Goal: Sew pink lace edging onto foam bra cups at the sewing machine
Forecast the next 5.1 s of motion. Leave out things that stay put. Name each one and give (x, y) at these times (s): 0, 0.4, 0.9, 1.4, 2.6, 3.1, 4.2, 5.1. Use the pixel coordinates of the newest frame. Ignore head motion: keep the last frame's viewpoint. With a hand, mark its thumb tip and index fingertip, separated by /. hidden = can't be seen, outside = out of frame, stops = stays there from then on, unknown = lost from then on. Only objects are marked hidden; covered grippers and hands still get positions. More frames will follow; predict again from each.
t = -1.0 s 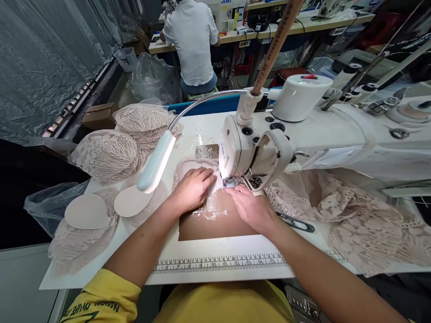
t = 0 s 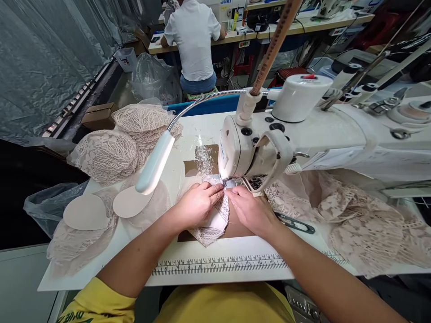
foam bra cup with pink lace: (207, 212) (204, 203) (203, 191) (200, 185) (199, 184) (198, 185) (197, 184) (183, 174)
left hand: (213, 205)/(224, 190) (215, 200)/(226, 192) (218, 195)/(224, 190) (219, 196)/(225, 189) (222, 203)/(225, 192) (221, 206)/(224, 199) (220, 205)/(226, 201) (204, 178)/(210, 171)

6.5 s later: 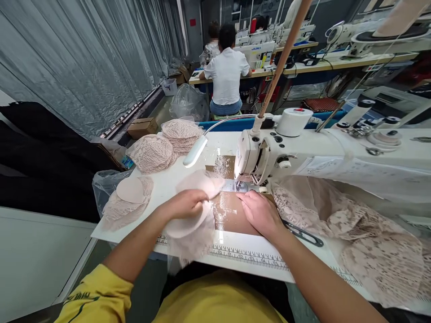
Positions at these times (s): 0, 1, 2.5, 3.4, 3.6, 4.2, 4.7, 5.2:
foam bra cup with pink lace: hidden (219, 227) (227, 219) (225, 216) (223, 213) (218, 206) (216, 200) (215, 199)
right hand: (245, 200)/(236, 195) (239, 210)/(231, 201) (239, 207)/(237, 195) (240, 203)/(239, 194) (245, 201)/(239, 194) (249, 201)/(238, 201) (250, 198)/(239, 193) (247, 201)/(237, 193)

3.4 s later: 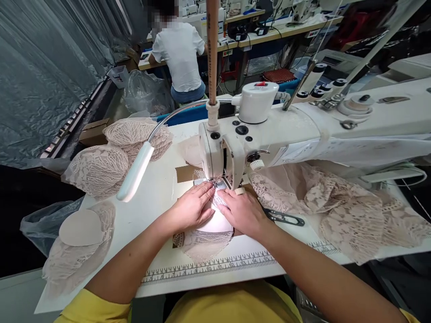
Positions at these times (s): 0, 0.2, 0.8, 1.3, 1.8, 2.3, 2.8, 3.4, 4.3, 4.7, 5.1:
foam bra cup with pink lace: (207, 224) (204, 221) (197, 216) (193, 209) (193, 209) (193, 210) (191, 209) (188, 208) (195, 208) (196, 207) (196, 199)
left hand: (213, 210)/(218, 191) (206, 207)/(214, 191) (211, 208)/(215, 198) (206, 204)/(215, 195) (210, 208)/(219, 197) (190, 196)/(187, 198) (194, 199)/(192, 201) (205, 200)/(210, 197) (206, 206)/(216, 194) (207, 204)/(216, 193) (205, 199)/(216, 191)
right hand: (221, 204)/(218, 193) (225, 200)/(218, 193) (229, 200)/(218, 202) (230, 197)/(217, 193) (227, 199)/(215, 193) (220, 210)/(213, 208) (221, 214)/(213, 212) (217, 216)/(213, 215) (226, 200)/(217, 194) stops

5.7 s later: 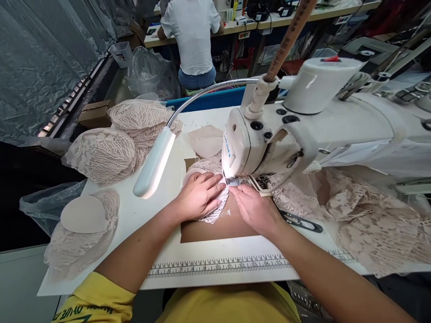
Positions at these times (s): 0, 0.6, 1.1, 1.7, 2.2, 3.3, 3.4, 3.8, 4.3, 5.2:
foam bra cup with pink lace: (205, 188) (205, 186) (205, 186) (204, 186) (204, 184) (200, 176) (200, 175) (204, 198) (202, 198) (199, 193)
left hand: (221, 201)/(226, 185) (219, 202)/(228, 193) (222, 200)/(228, 188) (223, 204)/(227, 188) (222, 202)/(228, 188) (220, 192)/(226, 181) (220, 193)/(224, 180) (216, 198)/(214, 192) (220, 205)/(228, 193) (227, 207)/(224, 209)
right hand: (238, 195)/(228, 186) (238, 199)/(227, 195) (239, 198)/(228, 189) (239, 210)/(228, 209) (238, 210)/(230, 212) (241, 197)/(228, 188) (242, 197)/(228, 189) (242, 195)/(232, 187) (240, 199)/(230, 195) (236, 204)/(232, 205)

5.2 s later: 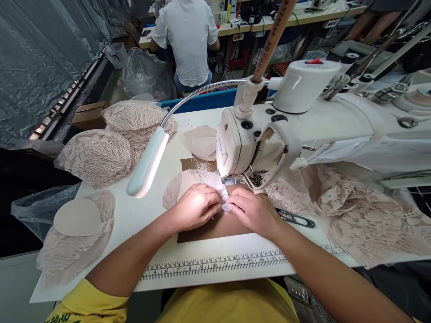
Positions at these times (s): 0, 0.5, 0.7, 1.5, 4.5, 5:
foam bra cup with pink lace: (195, 193) (196, 192) (195, 190) (195, 192) (181, 212) (181, 212)
left hand: (223, 205)/(220, 207) (223, 205)/(225, 196) (221, 204)/(223, 193) (219, 205)/(210, 177) unknown
right hand: (232, 202)/(228, 204) (231, 204)/(232, 209) (231, 204)/(232, 210) (230, 205)/(231, 210) (272, 263)/(261, 251) (272, 262)/(261, 250)

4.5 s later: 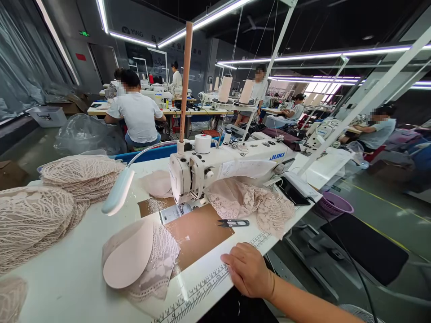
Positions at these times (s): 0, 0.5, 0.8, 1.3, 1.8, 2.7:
small metal bobbin case: hidden hidden hidden outside (238, 318) (238, 234)
right hand: (231, 266)/(222, 260) (232, 265)/(222, 260) (231, 266)/(222, 260) outside (242, 322)/(225, 317) (244, 232)/(230, 227)

